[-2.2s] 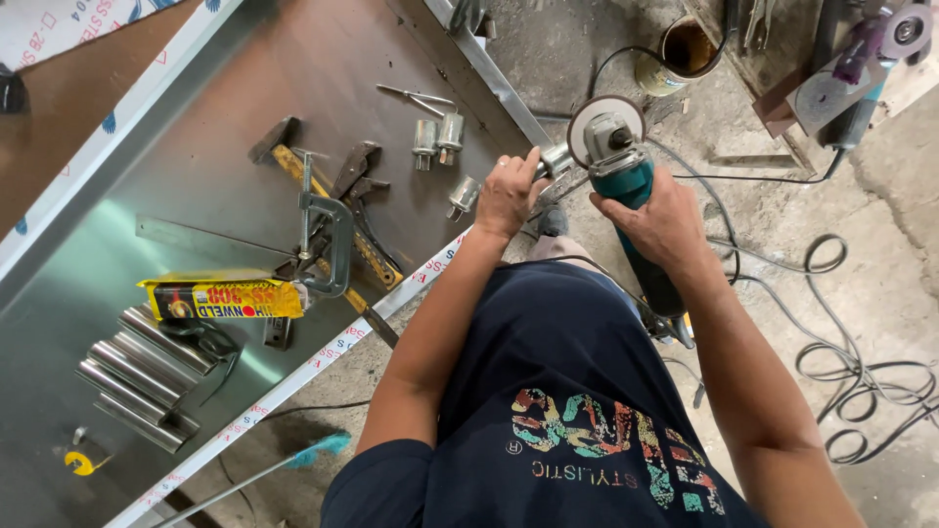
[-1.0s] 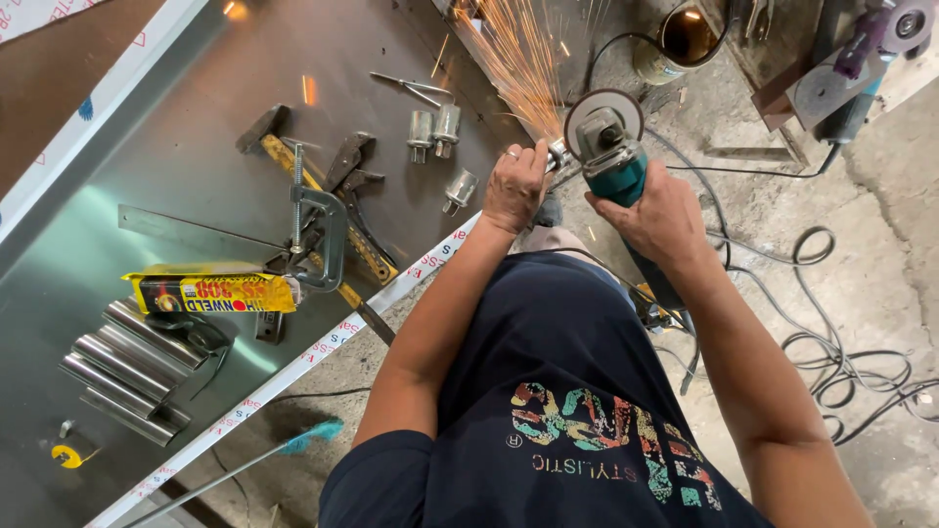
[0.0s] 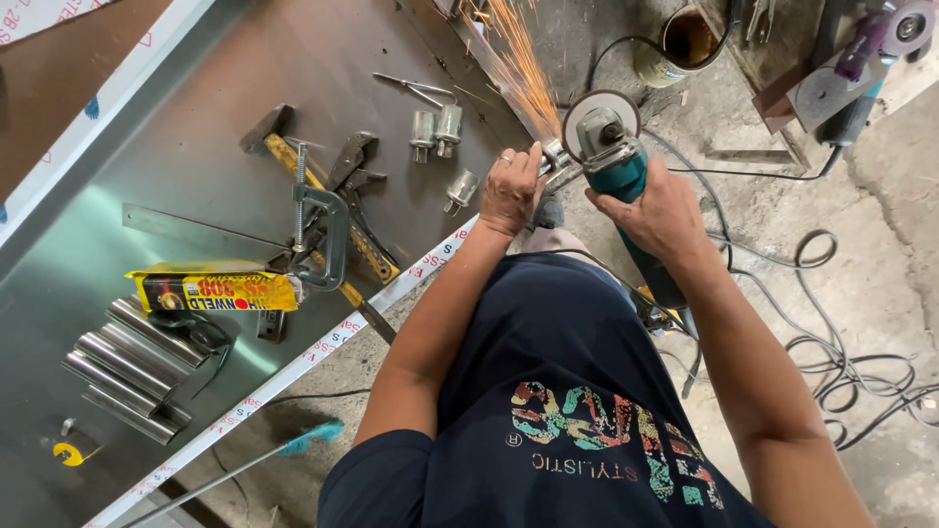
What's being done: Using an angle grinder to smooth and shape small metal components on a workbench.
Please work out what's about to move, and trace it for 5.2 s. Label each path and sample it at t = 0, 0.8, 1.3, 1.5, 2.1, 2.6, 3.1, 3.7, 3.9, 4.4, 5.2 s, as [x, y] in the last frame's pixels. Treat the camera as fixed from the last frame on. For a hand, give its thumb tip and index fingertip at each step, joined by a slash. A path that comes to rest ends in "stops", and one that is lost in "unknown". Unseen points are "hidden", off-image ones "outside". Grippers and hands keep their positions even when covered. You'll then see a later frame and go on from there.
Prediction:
left hand: [545, 179]/[538, 143] [538, 169]/[537, 139] [556, 170]/[534, 146] [561, 169]/[537, 161] [556, 171]/[541, 148] stops

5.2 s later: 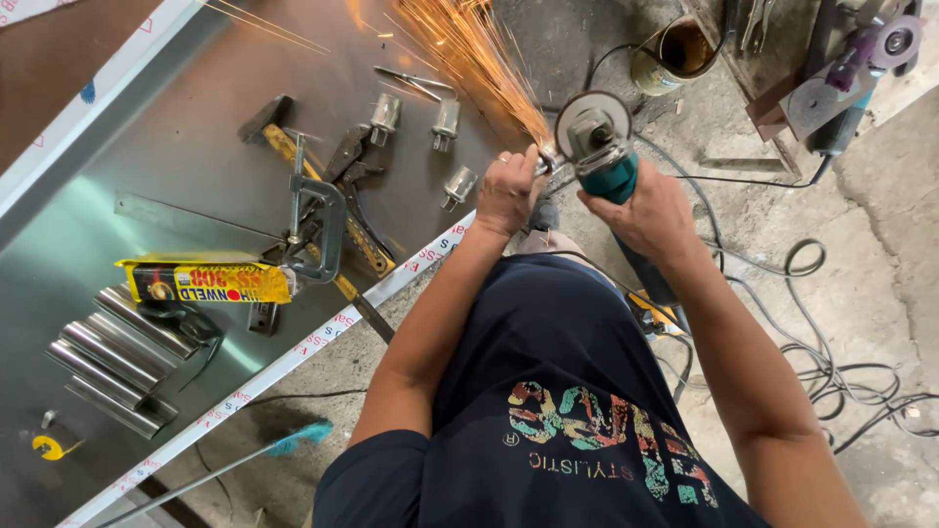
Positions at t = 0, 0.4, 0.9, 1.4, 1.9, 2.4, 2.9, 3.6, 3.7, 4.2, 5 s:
left hand: [548, 179]/[537, 148] [546, 179]/[535, 149] [549, 178]/[539, 146] [548, 180]/[538, 146] [545, 180]/[533, 152] [543, 179]/[534, 148] [541, 180]/[531, 148] [532, 174]/[525, 148] [532, 174]/[523, 148] [547, 160]/[536, 143] [547, 169]/[533, 162]

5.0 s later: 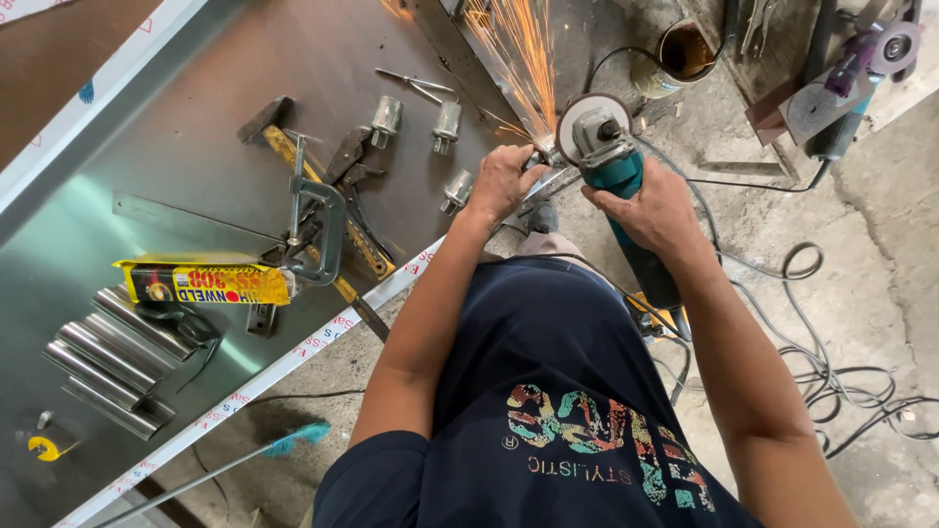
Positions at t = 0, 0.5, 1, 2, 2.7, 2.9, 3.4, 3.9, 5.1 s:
right hand: [588, 192]/[619, 173] [603, 198]/[626, 175] [597, 202]/[630, 187] [579, 208]/[629, 188] [582, 202]/[633, 185] [587, 202]/[635, 184] [588, 204]/[632, 190] [582, 208]/[634, 194] [578, 210]/[627, 191]

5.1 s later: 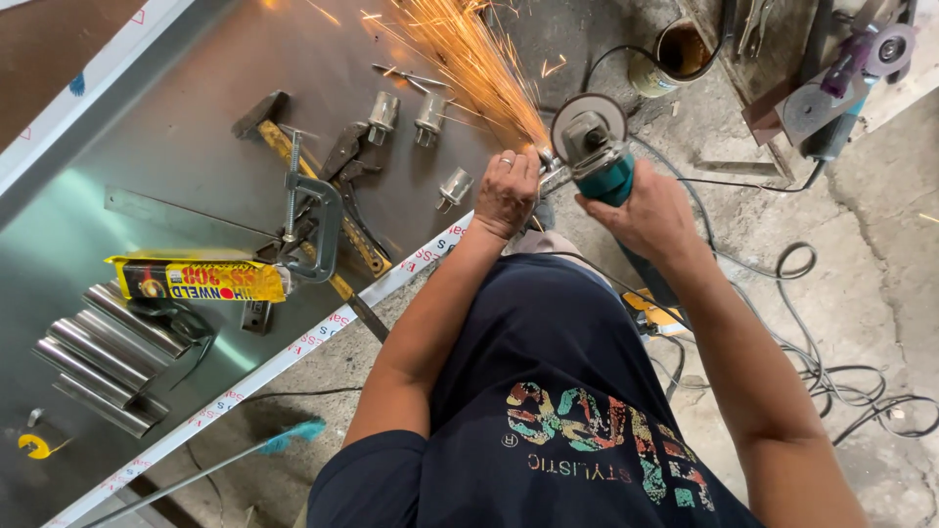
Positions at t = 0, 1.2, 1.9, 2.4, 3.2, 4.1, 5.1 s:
teal angle grinder: [612, 188] [634, 188] [624, 188] stops
left hand: [533, 170]/[530, 146] [537, 177]/[530, 151] [547, 182]/[531, 162] [534, 170]/[535, 168] stops

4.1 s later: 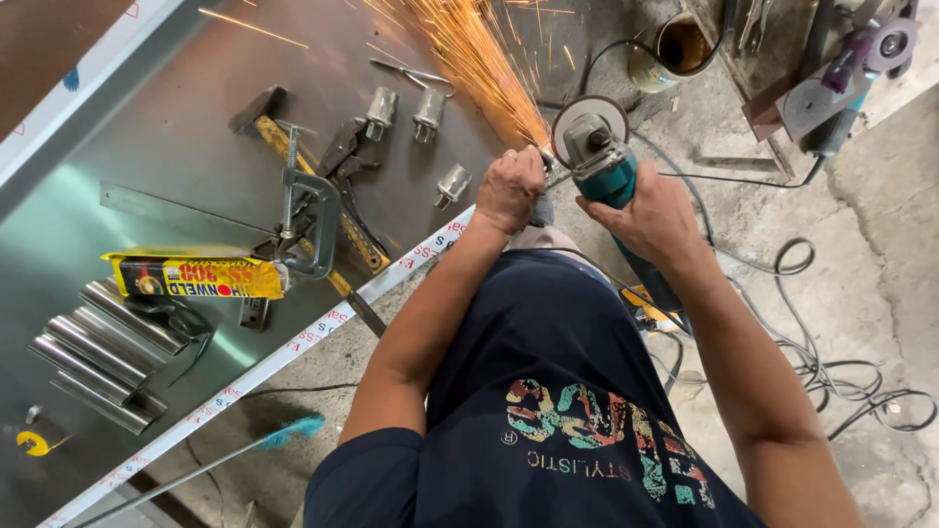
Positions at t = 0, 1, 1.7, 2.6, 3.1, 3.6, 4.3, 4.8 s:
left hand: [530, 174]/[532, 173] [530, 172]/[529, 172] [513, 179]/[510, 158] [520, 177]/[506, 154] [536, 175]/[517, 168] [539, 178]/[524, 170] stops

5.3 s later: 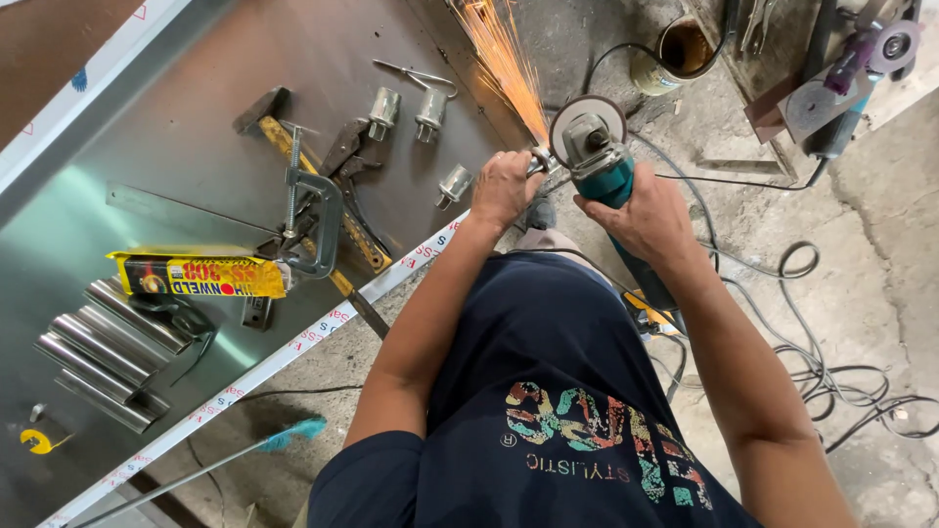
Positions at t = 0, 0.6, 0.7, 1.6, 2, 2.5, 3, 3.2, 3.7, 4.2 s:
teal angle grinder: [610, 191] [612, 189] [613, 189] [606, 189] [622, 191] [621, 191] [621, 192] [655, 199] [670, 201] [440, 216]
short steel cylinder fitting: [538, 160] [541, 162] [542, 162] [535, 163] [535, 152] [541, 154] [546, 159] [498, 141] [477, 184] [477, 184]
left hand: [543, 179]/[530, 169] [545, 179]/[532, 168] [546, 182]/[531, 169] [539, 179]/[526, 168] [526, 178]/[514, 160] [537, 177]/[519, 149] [543, 184]/[529, 172] [502, 168]/[486, 154] [480, 186]/[468, 177] [466, 320]/[474, 278]
right hand: [580, 204]/[630, 184] [581, 205]/[632, 185] [580, 203]/[624, 176] [575, 204]/[618, 176] [589, 205]/[643, 187] [587, 206]/[641, 189] [585, 207]/[636, 189] [617, 204]/[661, 187] [636, 222]/[664, 197] [419, 243]/[426, 211]

